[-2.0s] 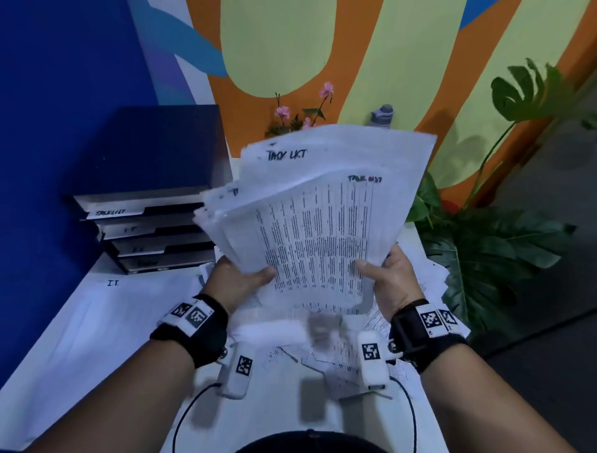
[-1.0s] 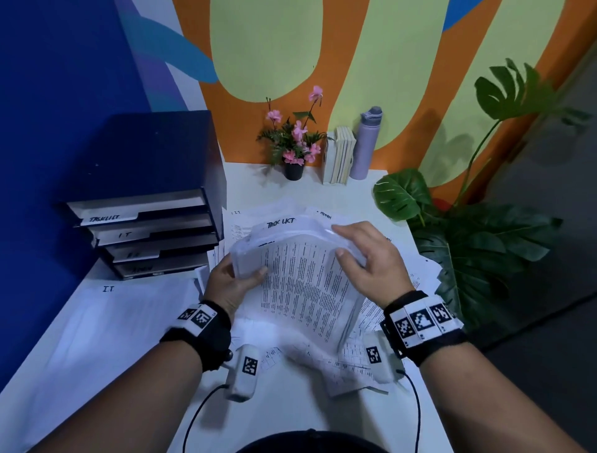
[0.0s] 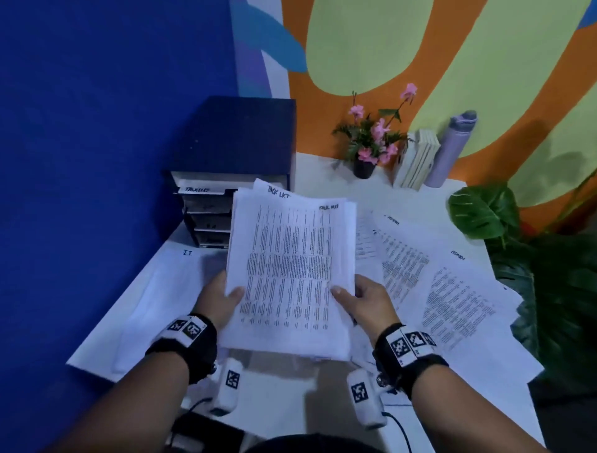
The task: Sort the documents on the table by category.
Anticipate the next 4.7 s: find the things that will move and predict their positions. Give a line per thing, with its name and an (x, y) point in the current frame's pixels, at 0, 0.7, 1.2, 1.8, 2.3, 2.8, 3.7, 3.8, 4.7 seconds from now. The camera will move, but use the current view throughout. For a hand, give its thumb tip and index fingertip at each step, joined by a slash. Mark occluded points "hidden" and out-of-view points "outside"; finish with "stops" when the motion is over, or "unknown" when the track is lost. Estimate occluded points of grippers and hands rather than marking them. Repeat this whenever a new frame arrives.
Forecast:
paper stack headed Task List: (291, 271) (196, 310) (184, 306) stops
paper stack headed Admin: (452, 304) (452, 304) (452, 304) (360, 304) (351, 315) (360, 314) (378, 312) (374, 311) (377, 321)
left hand: (240, 285)/(241, 273) (191, 291)/(177, 264) (295, 268)/(265, 259) (285, 320)/(269, 298) (280, 312)/(261, 271) (302, 318)/(301, 302) (312, 317)/(302, 303) (302, 309)/(297, 312) (307, 333)/(308, 327)
right hand: (334, 287)/(336, 289) (345, 306)/(343, 297) (433, 346)/(432, 342) (435, 334)/(441, 318) (419, 351)/(419, 324) (398, 345)/(404, 324) (454, 338)/(457, 344) (453, 345)/(453, 347) (448, 358)/(453, 348)

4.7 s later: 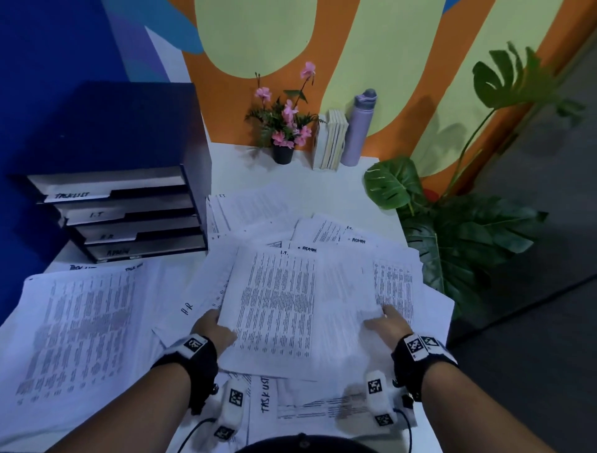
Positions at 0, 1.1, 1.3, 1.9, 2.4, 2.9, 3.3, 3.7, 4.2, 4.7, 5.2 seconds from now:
paper stack headed Admin: (289, 306) (271, 301) (270, 303) (269, 308) (274, 313) (288, 222) (276, 265) (254, 234) (122, 297) (54, 337) (79, 332)
left hand: (231, 333)/(231, 326) (226, 333)/(216, 319) (218, 345)/(206, 313) (226, 333)/(216, 318) (239, 306)/(220, 299) (245, 253)/(236, 232) (240, 270)/(231, 243) (213, 237)/(206, 230) (67, 324)/(66, 314) (121, 312)/(131, 295) (202, 320)/(183, 298)
right hand: (369, 324)/(374, 314) (399, 326)/(412, 316) (385, 325)/(400, 317) (389, 244)/(390, 244) (319, 308)/(318, 302) (324, 251)/(336, 224) (308, 275)/(316, 248) (306, 254)/(306, 254) (255, 297)/(246, 290) (291, 302)/(294, 304) (317, 336)/(322, 338)

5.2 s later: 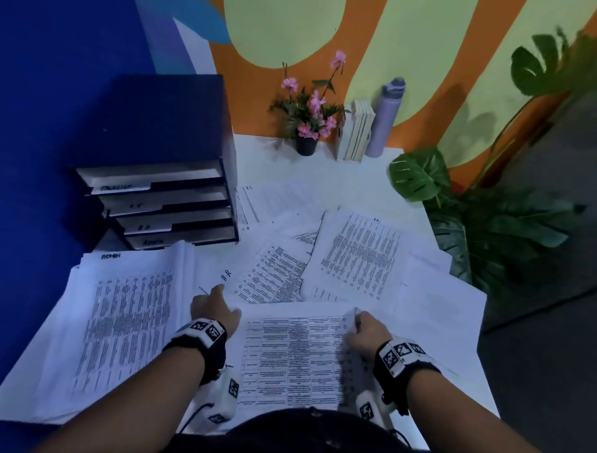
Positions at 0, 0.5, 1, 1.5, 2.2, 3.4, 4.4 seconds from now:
paper stack with large Task List heading: (294, 360) (362, 291) (359, 291) (354, 290) (365, 314) (397, 323) (378, 296)
left hand: (237, 308)/(217, 287) (247, 310)/(214, 291) (246, 304)/(223, 301) (231, 274)/(226, 262) (249, 198)/(249, 195) (299, 264)/(289, 260) (276, 300)/(247, 275)
right hand: (349, 326)/(354, 328) (424, 307)/(437, 294) (414, 295)/(423, 267) (415, 293)/(418, 295) (422, 328)/(424, 310) (431, 298)/(436, 290) (425, 270)/(429, 274)

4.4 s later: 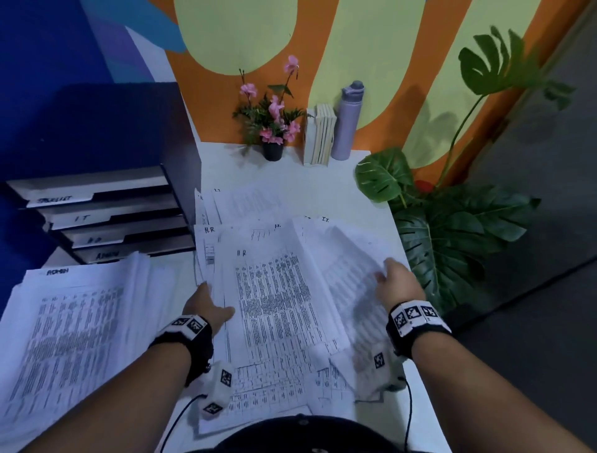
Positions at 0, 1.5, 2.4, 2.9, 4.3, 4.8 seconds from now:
paper stack with large Task List heading: (350, 299) (283, 305) (280, 332) (278, 249) (265, 257) (218, 276)
left hand: (232, 309)/(204, 284) (234, 301)/(230, 292) (239, 315)/(235, 290) (231, 261)/(220, 242) (225, 243)/(222, 226) (147, 281)/(151, 269)
right hand: (381, 270)/(386, 274) (327, 285)/(327, 288) (325, 305)/(330, 278) (320, 254)/(326, 210) (287, 256)/(298, 226) (257, 257)/(253, 251)

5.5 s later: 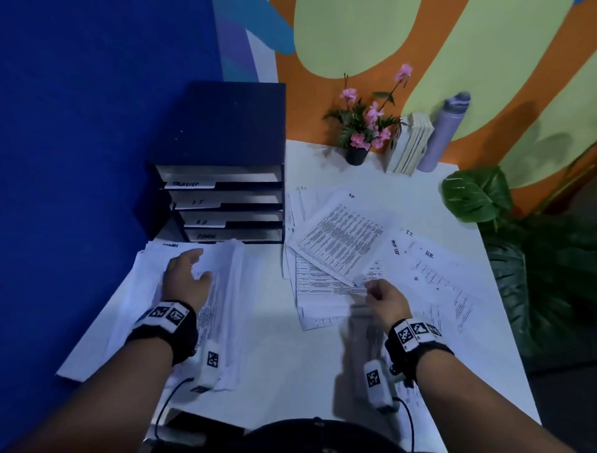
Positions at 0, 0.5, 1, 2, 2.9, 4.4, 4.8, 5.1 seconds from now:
paper stack with large Task List heading: (191, 308) (180, 312) stops
mixed stack of HR, IT and Task List sheets: (354, 266) (371, 283) (366, 288) (352, 320) (341, 313) (348, 333) (358, 324) (355, 323)
left hand: (206, 273)/(201, 252) (298, 265)/(271, 256) (311, 285)/(305, 263) (297, 295)/(292, 283) (260, 308)/(272, 301) (294, 328)/(285, 307) (289, 323)/(270, 301) (278, 322)/(267, 301)
right hand: (365, 299)/(361, 289) (462, 335)/(471, 318) (432, 335)/(431, 314) (433, 347)/(444, 332) (422, 318)/(423, 317) (430, 375)/(445, 365) (460, 323)/(480, 328) (433, 335)/(461, 331)

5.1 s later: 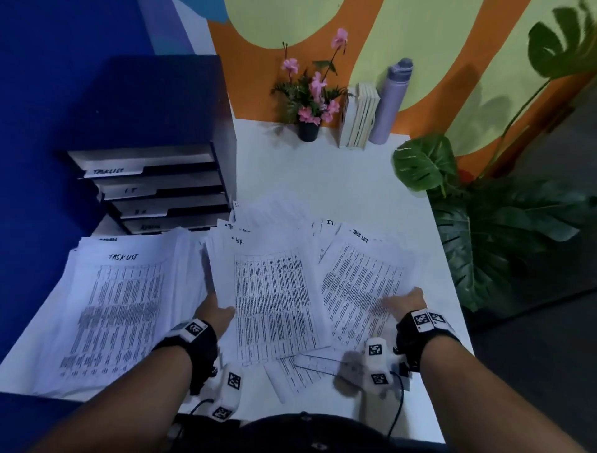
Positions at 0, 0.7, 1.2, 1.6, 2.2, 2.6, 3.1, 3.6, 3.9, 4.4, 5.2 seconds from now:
mixed stack of HR, IT and Task List sheets: (312, 299) (351, 208) (281, 316) (301, 287) (344, 280) (355, 299) (337, 295) (321, 305) (314, 283) (281, 283) (293, 232)
left hand: (230, 307)/(219, 287) (233, 313)/(229, 296) (247, 307)/(235, 294) (253, 289)/(252, 279) (249, 278)/(238, 267) (228, 295)/(239, 271) (247, 289)/(237, 271) (247, 300)/(242, 279) (237, 303)/(236, 283) (243, 281)/(223, 271) (256, 242)/(246, 224)
right hand: (382, 302)/(410, 295) (397, 202)/(401, 186) (333, 297)/(328, 302) (340, 267)/(339, 259) (384, 261)/(390, 260) (398, 282)/(403, 282) (379, 272)/(382, 276) (357, 285)/(364, 272) (348, 259)/(346, 243) (325, 282)/(329, 254) (327, 236)/(338, 193)

